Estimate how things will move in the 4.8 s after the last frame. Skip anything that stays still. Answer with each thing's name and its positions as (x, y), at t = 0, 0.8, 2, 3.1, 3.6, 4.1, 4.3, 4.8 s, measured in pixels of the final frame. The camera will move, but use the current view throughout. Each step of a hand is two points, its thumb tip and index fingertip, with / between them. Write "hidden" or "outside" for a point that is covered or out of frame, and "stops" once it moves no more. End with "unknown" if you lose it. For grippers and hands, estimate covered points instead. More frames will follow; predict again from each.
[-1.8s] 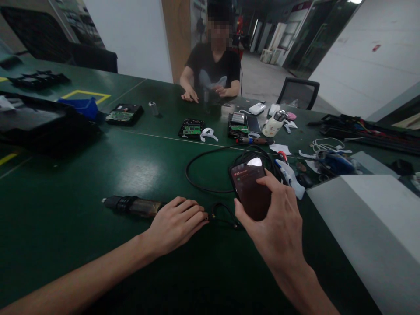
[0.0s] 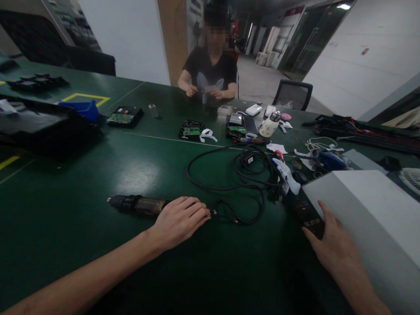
black smartphone: (307, 214) (314, 226) stops
small dark-handled screwdriver: (229, 220) (220, 215) stops
left hand: (207, 217)/(210, 211) (198, 213)/(203, 204) (198, 212)/(200, 205) (197, 214)/(208, 203) (198, 215)/(210, 202) stops
right hand: (308, 221)/(322, 203) (212, 211)/(207, 208) (212, 211)/(209, 209) (210, 212)/(205, 209) stops

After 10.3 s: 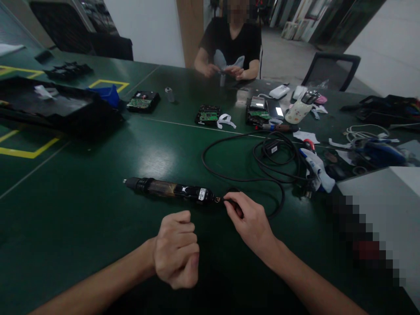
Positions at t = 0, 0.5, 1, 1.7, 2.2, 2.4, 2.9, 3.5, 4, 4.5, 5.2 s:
left hand: (196, 253)/(187, 264) (198, 262)/(189, 269) (220, 246)/(234, 228) (215, 204)/(221, 195) stops

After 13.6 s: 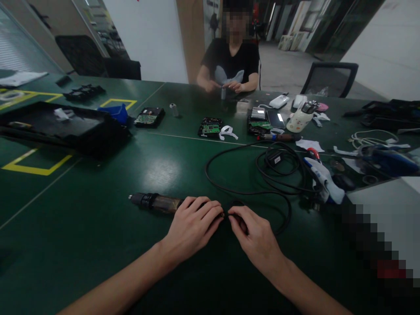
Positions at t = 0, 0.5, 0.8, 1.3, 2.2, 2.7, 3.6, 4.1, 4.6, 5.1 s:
left hand: (220, 217)/(224, 210) (221, 219)/(225, 211) (221, 219)/(225, 211) (221, 218)/(224, 210) (220, 218)/(226, 210) (221, 218)/(222, 211) (221, 220)/(232, 208) (220, 220)/(233, 207) (220, 221)/(235, 206) (219, 218)/(233, 203)

